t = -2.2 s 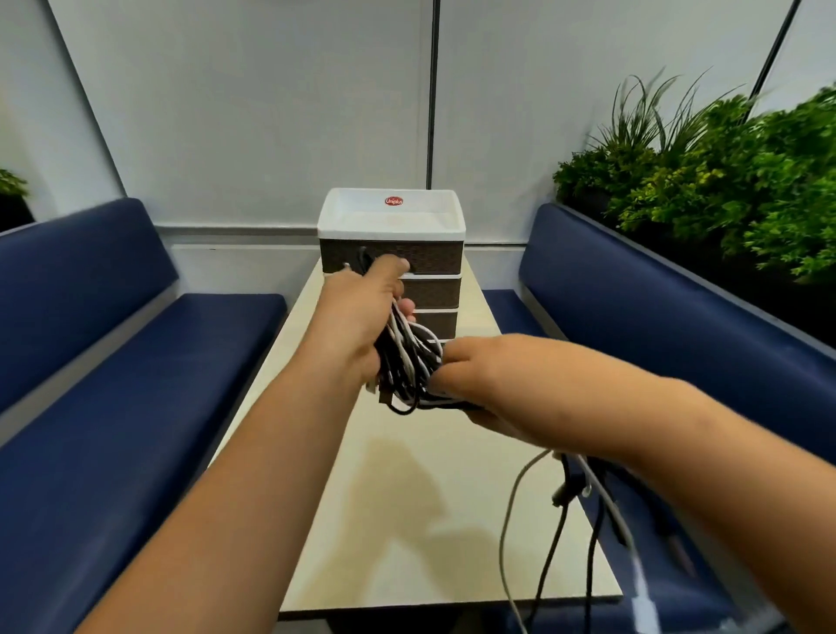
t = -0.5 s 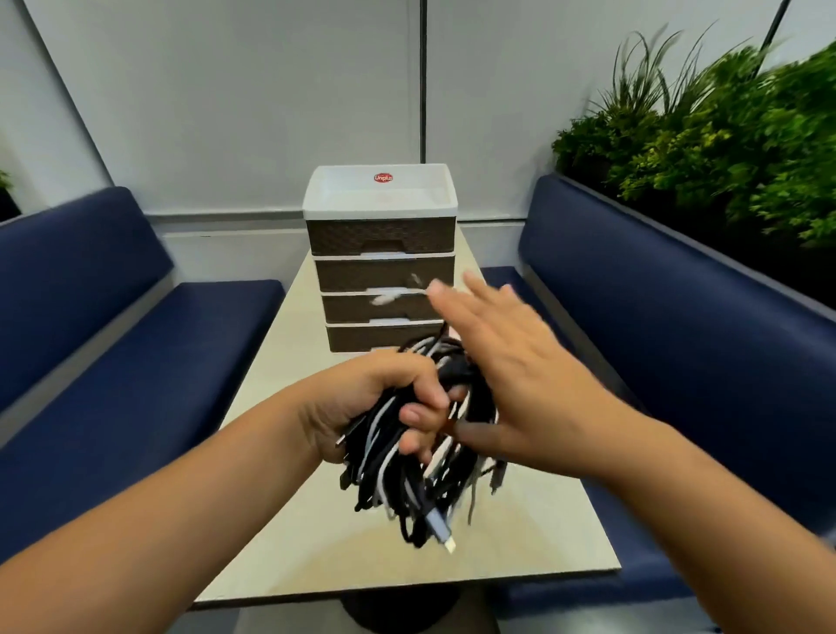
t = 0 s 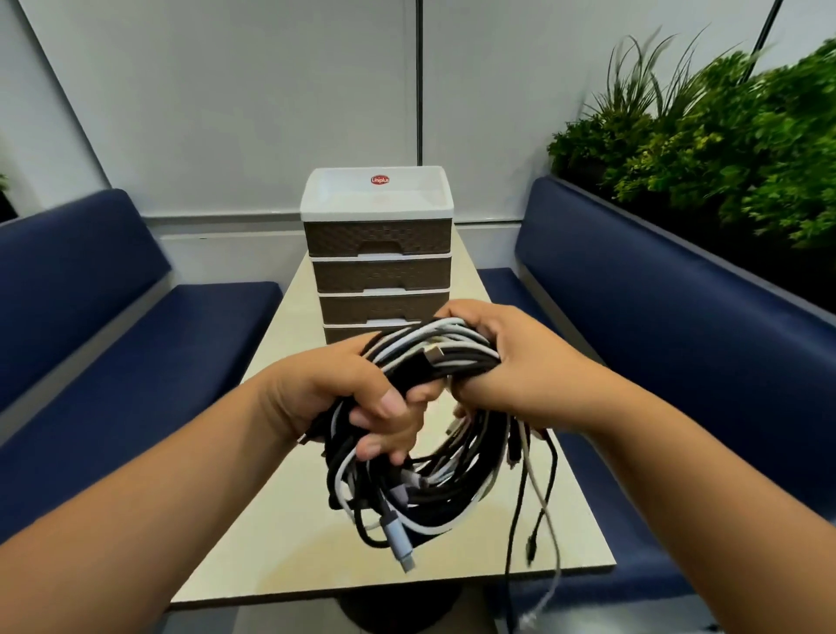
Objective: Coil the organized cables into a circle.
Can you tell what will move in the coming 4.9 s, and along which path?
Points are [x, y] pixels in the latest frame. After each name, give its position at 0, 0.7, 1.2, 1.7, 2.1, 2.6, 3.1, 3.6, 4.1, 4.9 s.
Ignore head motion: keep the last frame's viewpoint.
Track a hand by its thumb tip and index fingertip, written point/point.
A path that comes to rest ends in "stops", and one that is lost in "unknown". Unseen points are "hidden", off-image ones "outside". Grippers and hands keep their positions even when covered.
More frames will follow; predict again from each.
bundle of black and white cables: [421, 438] [443, 377] [389, 321] [396, 355] [445, 384] [441, 397] [447, 405] [428, 383] [439, 395] [418, 354]
left hand: [408, 417]/[430, 405] [443, 337]/[433, 329] [382, 284]/[379, 262] [392, 312]/[404, 296] [447, 339]/[451, 321] [448, 356]/[423, 344] [448, 359]/[409, 358] [430, 349]/[409, 353] [430, 364]/[428, 363] [398, 318]/[397, 323]
right hand: [448, 386]/[434, 356] [468, 339]/[452, 270] [503, 364]/[488, 363] [554, 291]/[550, 296] [474, 337]/[460, 320] [473, 330]/[450, 314] [471, 332]/[470, 337] [445, 380]/[439, 375] [430, 372]/[425, 390] [451, 399]/[466, 431]

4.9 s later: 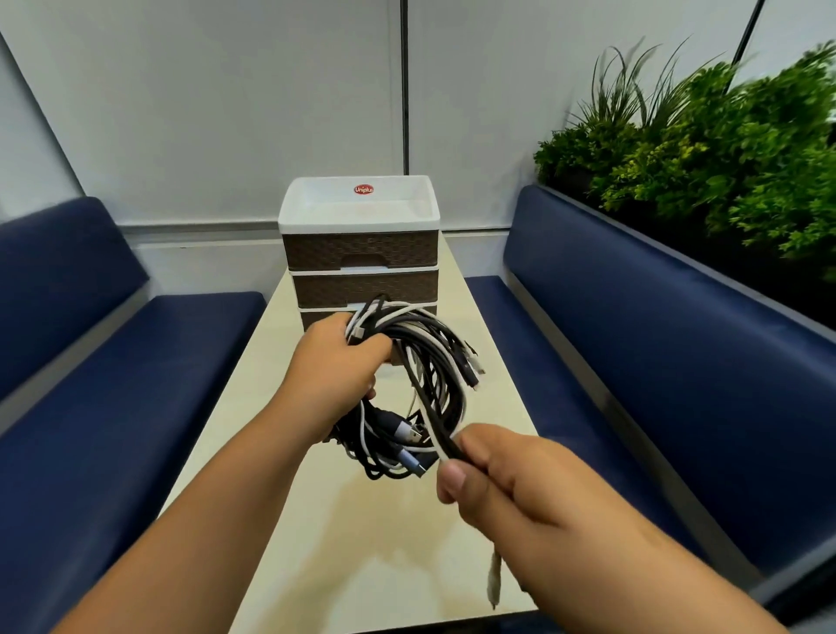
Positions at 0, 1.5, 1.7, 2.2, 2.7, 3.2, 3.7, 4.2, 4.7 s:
bundle of black and white cables: [400, 388] [432, 429] [435, 422] [428, 416] [408, 441] [385, 510] [369, 488] [370, 479] [368, 508]
left hand: [379, 343]/[379, 348] [419, 370]/[394, 388] [419, 366]/[396, 387] [404, 362]/[397, 371] [387, 397]/[379, 400] [370, 477]/[365, 477] [352, 458]/[348, 461] [348, 446]/[346, 452] [354, 475]/[354, 475]
right hand: [435, 451]/[454, 486] [480, 401]/[441, 387] [483, 397]/[434, 381] [565, 352]/[436, 372] [462, 410]/[420, 408] [397, 513]/[406, 507] [394, 490]/[429, 476] [400, 485]/[405, 491] [414, 514]/[418, 521]

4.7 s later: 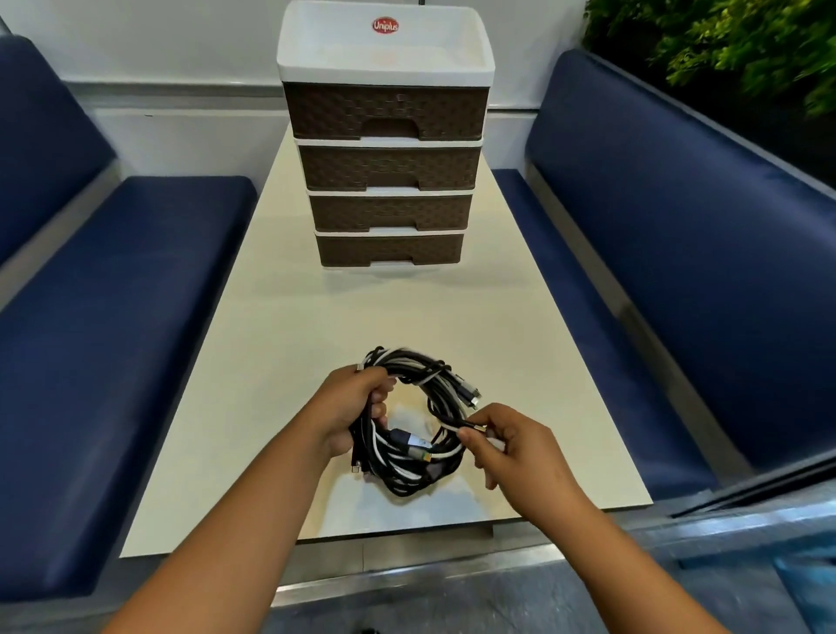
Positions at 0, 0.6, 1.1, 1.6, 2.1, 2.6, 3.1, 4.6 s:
bundle of black and white cables: [409, 420] [405, 435] [404, 435] [408, 429] [395, 422] [385, 425] [395, 423] [406, 426]
left hand: [388, 385]/[389, 385] [392, 387]/[375, 379] [347, 380]/[297, 363] [380, 399]/[351, 372] [329, 372]/[325, 362] [355, 382]/[342, 371] [351, 385]/[362, 381] [367, 385]/[363, 361]
right hand: [462, 428]/[466, 435] [451, 439]/[453, 436] [452, 431]/[441, 418] [446, 412]/[445, 387] [458, 394]/[466, 373] [362, 376]/[377, 400] [369, 372]/[363, 382] [410, 378]/[419, 366]

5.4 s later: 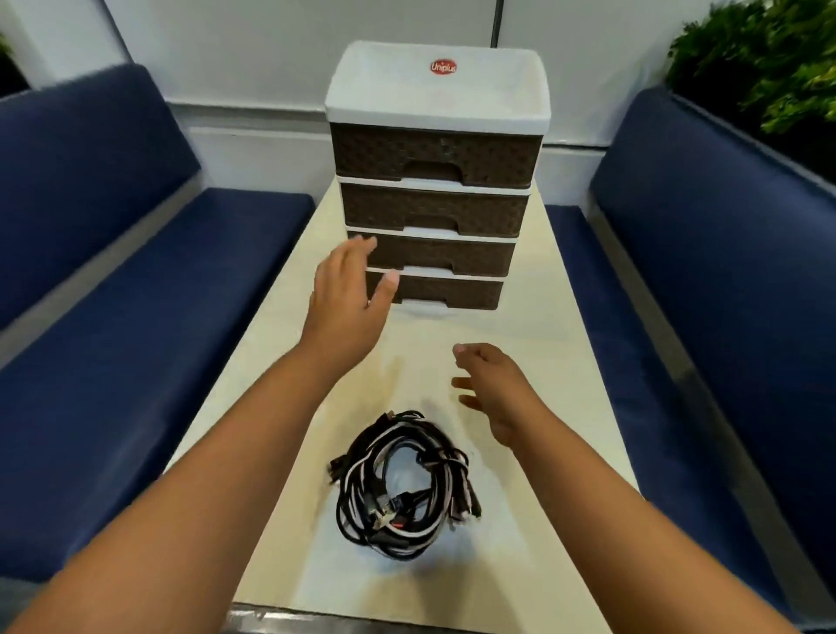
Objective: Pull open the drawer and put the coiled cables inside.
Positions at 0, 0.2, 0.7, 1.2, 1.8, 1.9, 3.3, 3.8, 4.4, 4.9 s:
bundle of black and white cables: [402, 485] [402, 485] [402, 485] [402, 485] [402, 485] [402, 485] [415, 413] [425, 318] stops
brown woven-pattern plastic drawer: [431, 292] [431, 292] [426, 291] [421, 323] stops
left hand: [391, 269]/[373, 236] [426, 157]/[402, 86] [407, 144]/[409, 99] [408, 145]/[409, 101] [395, 271]/[381, 233] [378, 327]/[367, 299] [393, 381]/[383, 372] [413, 310]/[411, 320] [412, 296]/[409, 309] [396, 283]/[382, 286]
right hand: [457, 346]/[453, 353] [453, 313]/[442, 321] [425, 290]/[419, 287] [420, 342]/[415, 336] [436, 366]/[426, 365] [439, 387]/[434, 384] [442, 390]/[447, 386] [448, 301]/[450, 302] [439, 295]/[443, 300] [452, 288]/[459, 284]

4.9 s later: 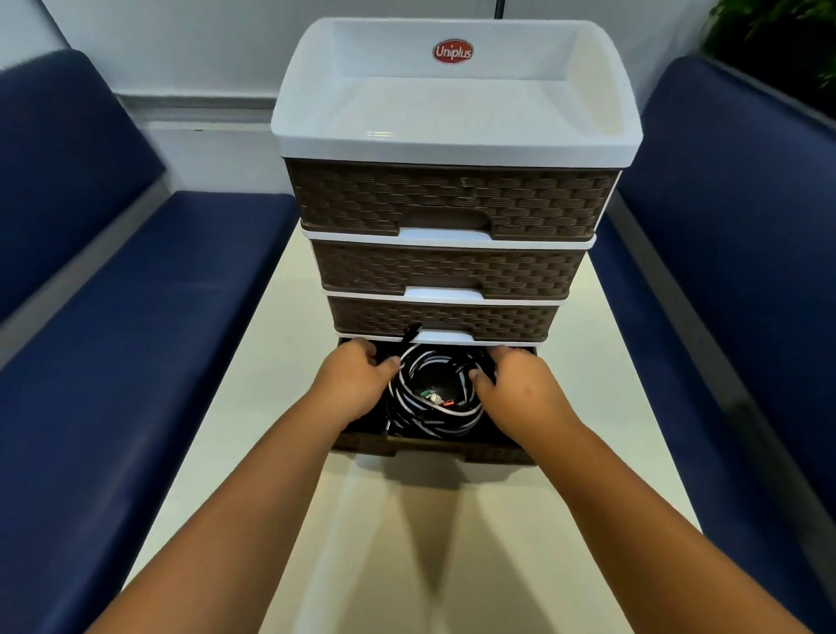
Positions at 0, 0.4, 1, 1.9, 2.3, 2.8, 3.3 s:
bundle of black and white cables: [435, 391] [418, 399] [441, 354] [441, 354] [441, 354] hidden hidden
brown woven-pattern plastic drawer: [435, 426] [435, 426] [435, 426] [438, 379] [438, 368] [437, 357] [437, 358]
left hand: [397, 356]/[378, 354] [398, 374]/[405, 344] [355, 388]/[348, 365] [356, 370]/[328, 337] [360, 357]/[343, 322] [358, 344]/[339, 329] [357, 348]/[334, 324]
right hand: [475, 365]/[482, 353] [424, 373]/[398, 337] [502, 403]/[520, 363] [515, 377]/[549, 335] [515, 362]/[530, 325] [512, 350]/[535, 329] [516, 349]/[535, 326]

